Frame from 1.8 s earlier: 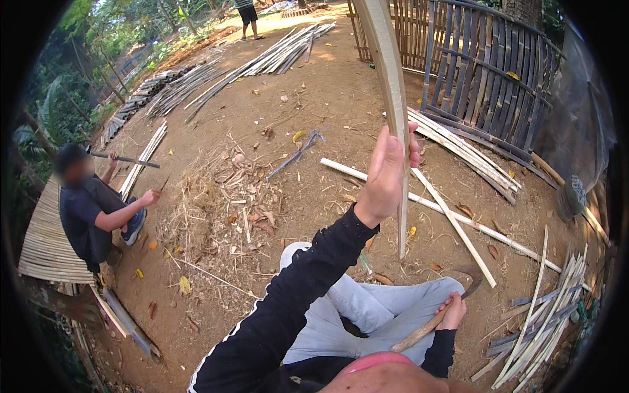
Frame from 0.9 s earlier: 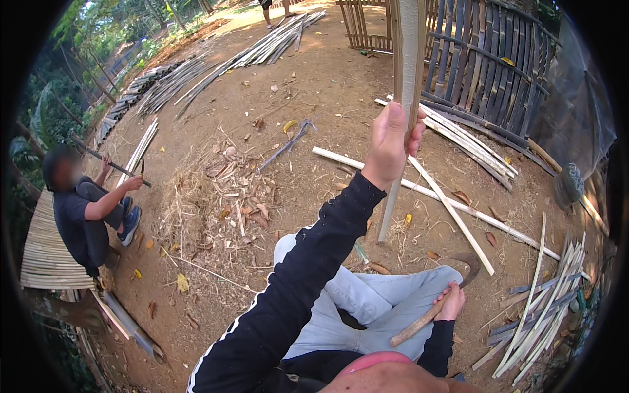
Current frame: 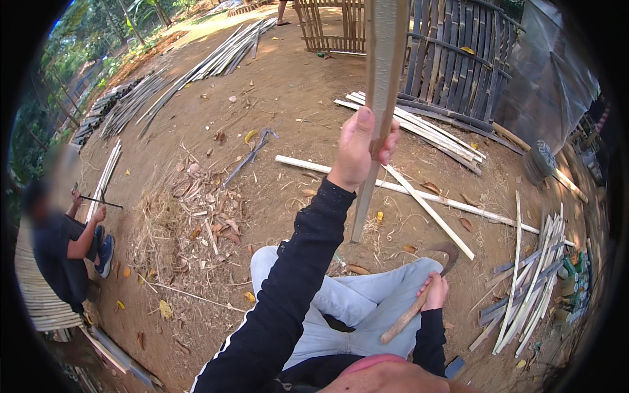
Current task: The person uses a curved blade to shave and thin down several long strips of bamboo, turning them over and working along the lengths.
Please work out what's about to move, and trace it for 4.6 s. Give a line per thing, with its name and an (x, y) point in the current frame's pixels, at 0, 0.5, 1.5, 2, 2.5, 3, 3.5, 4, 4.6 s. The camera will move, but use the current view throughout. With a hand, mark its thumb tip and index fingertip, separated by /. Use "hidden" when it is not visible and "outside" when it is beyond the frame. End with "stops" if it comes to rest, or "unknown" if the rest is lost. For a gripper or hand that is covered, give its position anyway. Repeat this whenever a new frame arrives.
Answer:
curved sickle with wooden handle: (430, 287) (426, 285) (421, 287) (417, 283) (376, 259) (357, 255) (350, 257) (352, 270) (358, 268)
pale bamboo strip: (376, 142) (368, 139) (374, 133) (337, 128) (350, 144) (339, 166) (325, 178) (337, 200) (342, 204)
left hand: (359, 106)/(391, 127) (347, 118)/(380, 136) (358, 103)/(381, 121) (311, 101)/(350, 116) (324, 110)/(358, 125) (300, 134)/(337, 133) (286, 164)/(325, 148) (303, 182)/(340, 162) (309, 204)/(343, 169)
right hand: (435, 273)/(431, 275) (429, 271)/(424, 273) (426, 271)/(419, 274) (424, 266)/(419, 268) (390, 256)/(363, 251) (372, 272)/(346, 276) (371, 268)/(339, 276) (378, 273)/(343, 281) (377, 278)/(345, 287)

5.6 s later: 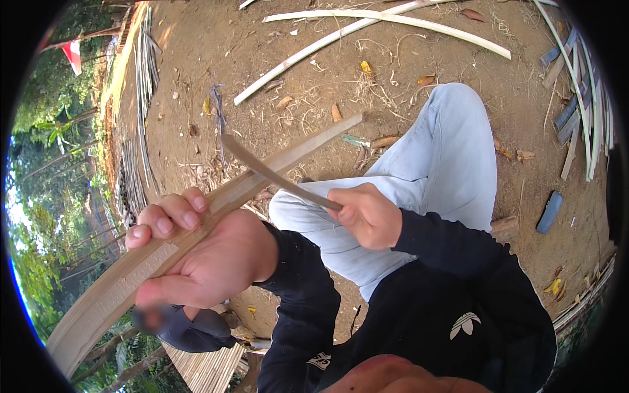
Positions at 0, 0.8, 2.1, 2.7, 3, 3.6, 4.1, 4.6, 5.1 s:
curved sickle with wooden handle: (329, 204) (331, 180) (333, 204) (328, 221) (328, 213) (339, 215) (341, 214) (340, 219) (337, 195)
pale bamboo strip: (197, 221) (194, 230) (219, 261) (207, 261) (211, 260) (222, 271) (223, 271) (219, 270) (211, 268)
left hand: (140, 316)/(140, 235) (146, 315)/(146, 248) (178, 333)/(174, 278) (168, 319)/(166, 272) (174, 324)/(175, 279) (189, 338)/(184, 291) (191, 338)/(183, 292) (191, 341)/(186, 290) (186, 340)/(179, 284)
right hand: (345, 218)/(342, 220) (337, 193)/(345, 203) (339, 212)/(349, 220) (334, 209)/(345, 216) (327, 215)/(342, 218) (347, 231)/(358, 238) (351, 225)/(360, 237) (348, 228)/(356, 233) (344, 206)/(354, 215)

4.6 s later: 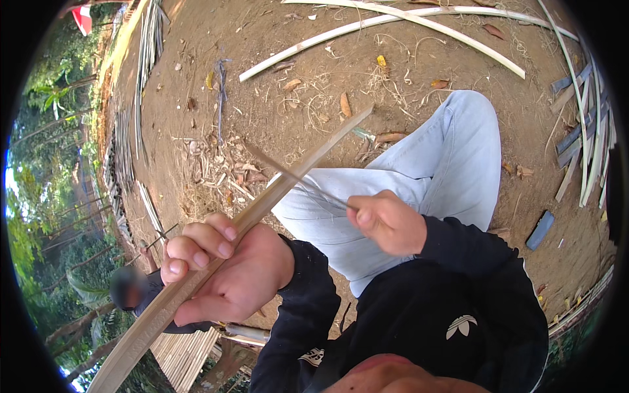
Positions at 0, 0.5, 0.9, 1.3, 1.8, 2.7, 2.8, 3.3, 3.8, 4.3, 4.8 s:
curved sickle with wooden handle: (346, 205) (347, 180) (346, 223) (346, 172) (343, 164) (419, 130) (421, 126) (384, 135) stops
pale bamboo strip: (218, 248) (208, 249) (215, 235) (208, 225) (198, 211) (203, 38) (211, 46) (301, 9) outside outside (486, 10)
left hand: (178, 330)/(178, 270) (172, 329)/(170, 262) (168, 323)/(165, 259) (157, 317)/(157, 249) (140, 295)/(141, 231) (103, 83)/(176, 20) (107, 87)/(182, 21) (124, 85)/(233, 10) outside outside outside/(185, 392)
right hand: (364, 214)/(363, 222) (362, 190)/(363, 203) (363, 229)/(363, 230) (355, 180)/(359, 194) (346, 172)/(355, 186) (410, 122)/(414, 112) (411, 122)/(419, 106) (333, 94)/(336, 54) (403, 42)/(395, 40) (394, 59)/(391, 53) (416, 58)/(410, 50)

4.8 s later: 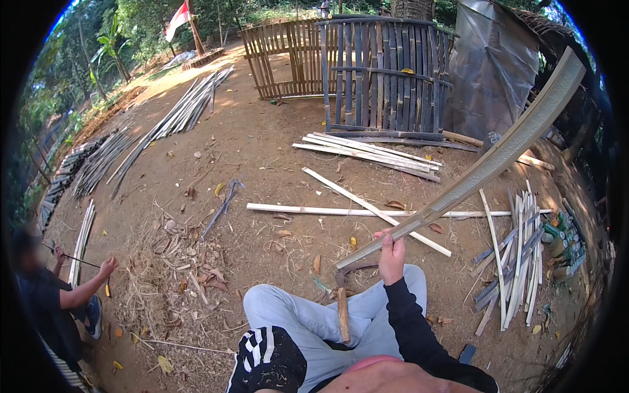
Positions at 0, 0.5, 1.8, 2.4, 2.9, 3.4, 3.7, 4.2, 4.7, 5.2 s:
pale bamboo strip: (430, 212) (435, 214) (431, 227) (441, 241) (511, 249) (493, 242) stops
bamboo strip with dark outer skin: (377, 212) (377, 212) (377, 212) (377, 212) (377, 212) (377, 212) (379, 214) (374, 213) (372, 197) (342, 237)
left hand: (276, 364)/(268, 334) outside/(287, 375) (358, 327)/(359, 334) (377, 330)/(378, 322) (349, 303)/(350, 307) (342, 302)/(342, 310) (352, 305)/(343, 312) (353, 305)/(345, 309) (353, 303)/(345, 293) (365, 276)/(362, 267)
right hand: (387, 235)/(384, 232) (391, 236)/(387, 233) (423, 237)/(414, 233) (421, 306)/(415, 303) (496, 302)/(498, 302) (405, 264)/(407, 260) (415, 253)/(422, 242) (420, 264)/(428, 261) (406, 258)/(396, 262) (370, 299)/(348, 302)

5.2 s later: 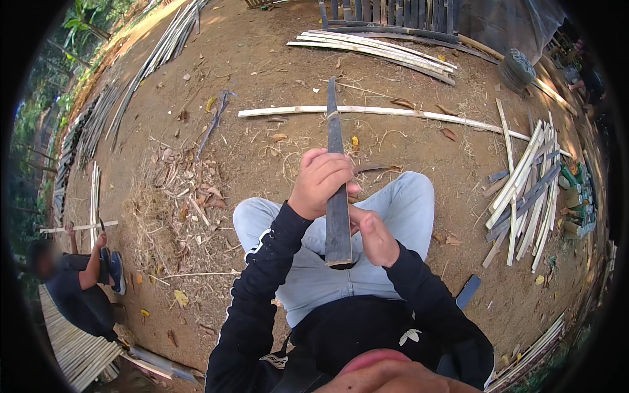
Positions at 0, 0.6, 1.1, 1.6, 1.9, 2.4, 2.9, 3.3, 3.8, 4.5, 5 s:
curved sickle with wooden handle: (339, 199) (342, 196) (338, 194) (348, 195) (325, 232) (318, 229) (321, 217) (321, 223) (315, 222) (317, 223) (314, 213)
bamboo strip with dark outer skin: (335, 138) (144, 179) (190, 156) (234, 201) (257, 206) (260, 220) (260, 225) (258, 223) (247, 227) (245, 212) (240, 213)
left hand: (357, 186)/(350, 174) (48, 266)/(49, 217) (113, 186)/(141, 129) (176, 270)/(224, 185) (222, 268)/(282, 194) (228, 299)/(276, 225) (227, 305)/(271, 232) (227, 304)/(272, 232) (212, 299)/(251, 233) (200, 285)/(247, 218) (195, 285)/(237, 222)
right hand: (358, 217)/(335, 218) (329, 199)/(349, 183) (334, 195)/(346, 182) (357, 187)/(332, 194) (353, 223)/(324, 232) (332, 230)/(326, 244) (342, 221)/(329, 242) (341, 209)/(328, 233) (334, 211)/(324, 236) (329, 209)/(325, 228) (322, 206)/(321, 223)

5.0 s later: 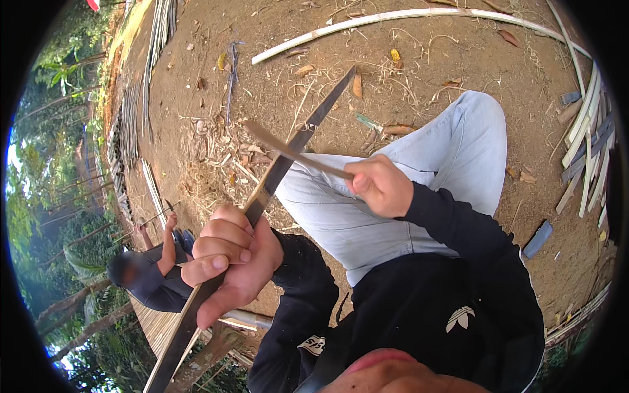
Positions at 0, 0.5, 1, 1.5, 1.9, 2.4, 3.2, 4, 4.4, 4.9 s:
curved sickle with wooden handle: (349, 177) (347, 163) (338, 144) (354, 93) (343, 91) (329, 98) (343, 86) (341, 108) (350, 200) (364, 221)
bamboo strip with dark outer skin: (259, 199) (252, 200) (227, 184) (212, 170) (194, 153) (159, 86) (172, 85) (171, 119) (234, 196) (302, 228)
left hand: (205, 330)/(222, 266) (199, 327)/(214, 265) (158, 294)/(178, 234) (139, 271)/(158, 218) (110, 235)/(133, 183) (79, 126)/(108, 92) (72, 147)/(107, 99) (91, 167)/(116, 131) (183, 314)/(209, 250) (277, 334)/(296, 302)
right hand: (353, 177)/(361, 187) (348, 156)/(361, 171) (339, 133)/(356, 152) (343, 97)/(357, 124) (343, 85)/(351, 108) (330, 92)/(341, 110) (346, 86)/(344, 110) (340, 109)/(348, 125) (369, 198)/(368, 204) (366, 234)/(392, 227)

